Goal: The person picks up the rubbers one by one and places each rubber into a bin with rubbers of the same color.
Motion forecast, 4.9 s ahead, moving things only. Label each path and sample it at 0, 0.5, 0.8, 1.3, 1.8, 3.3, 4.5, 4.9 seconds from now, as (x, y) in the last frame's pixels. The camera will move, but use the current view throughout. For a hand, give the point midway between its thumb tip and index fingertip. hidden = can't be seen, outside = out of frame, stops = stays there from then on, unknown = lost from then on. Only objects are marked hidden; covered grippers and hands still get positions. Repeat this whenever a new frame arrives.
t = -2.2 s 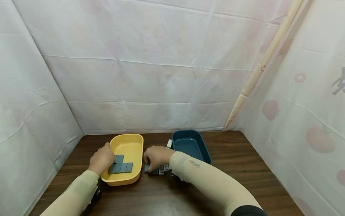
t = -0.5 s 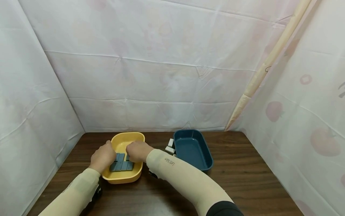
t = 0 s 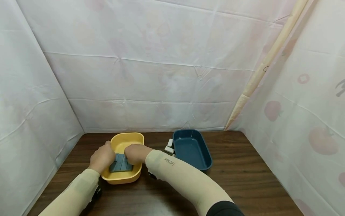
gray rubber: (156, 170) (156, 170) (156, 170) (156, 170) hidden (143, 150) (129, 159) hidden
right hand: (129, 160) (128, 160) (135, 149) (149, 163) (152, 171) (141, 154) (129, 157) (129, 157)

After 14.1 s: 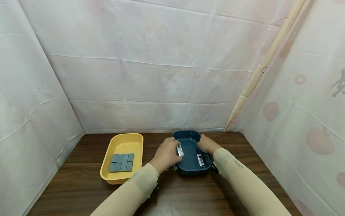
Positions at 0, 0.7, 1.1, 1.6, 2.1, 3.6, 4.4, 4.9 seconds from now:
white rubber with printed sleeve: (180, 150) (195, 161) stops
white rubber with printed sleeve: (166, 163) (166, 163) (166, 163) (166, 163) (166, 163) (168, 167) (167, 162) (176, 144)
left hand: (179, 153) (192, 165) (194, 167) (196, 164) (174, 153) (166, 169) (164, 164) (175, 147)

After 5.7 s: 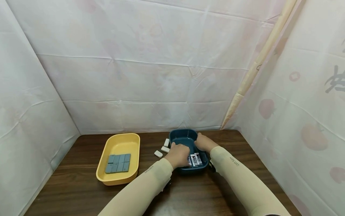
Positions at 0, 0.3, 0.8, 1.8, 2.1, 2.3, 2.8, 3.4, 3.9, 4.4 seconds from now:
white rubber: (165, 149) (165, 149) (166, 150) (168, 150) (169, 150) (168, 149) (167, 148) (167, 137) (183, 143) (187, 145)
left hand: (187, 165) (189, 166) (179, 148) (165, 152) (165, 153) (165, 153) (163, 151) (165, 142) (182, 146) (185, 151)

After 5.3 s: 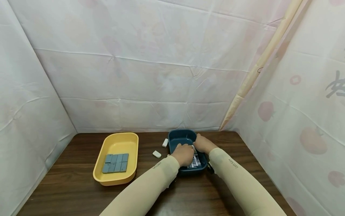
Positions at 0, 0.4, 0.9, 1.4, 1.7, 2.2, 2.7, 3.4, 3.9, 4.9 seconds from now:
white rubber: (165, 143) (165, 143) (165, 143) (167, 143) (166, 145) (165, 148) (168, 135) (183, 148) (185, 149) (190, 150)
left hand: (191, 158) (188, 152) (164, 141) (163, 149) (163, 148) (162, 149) (166, 139) (180, 149) (181, 153) (188, 159)

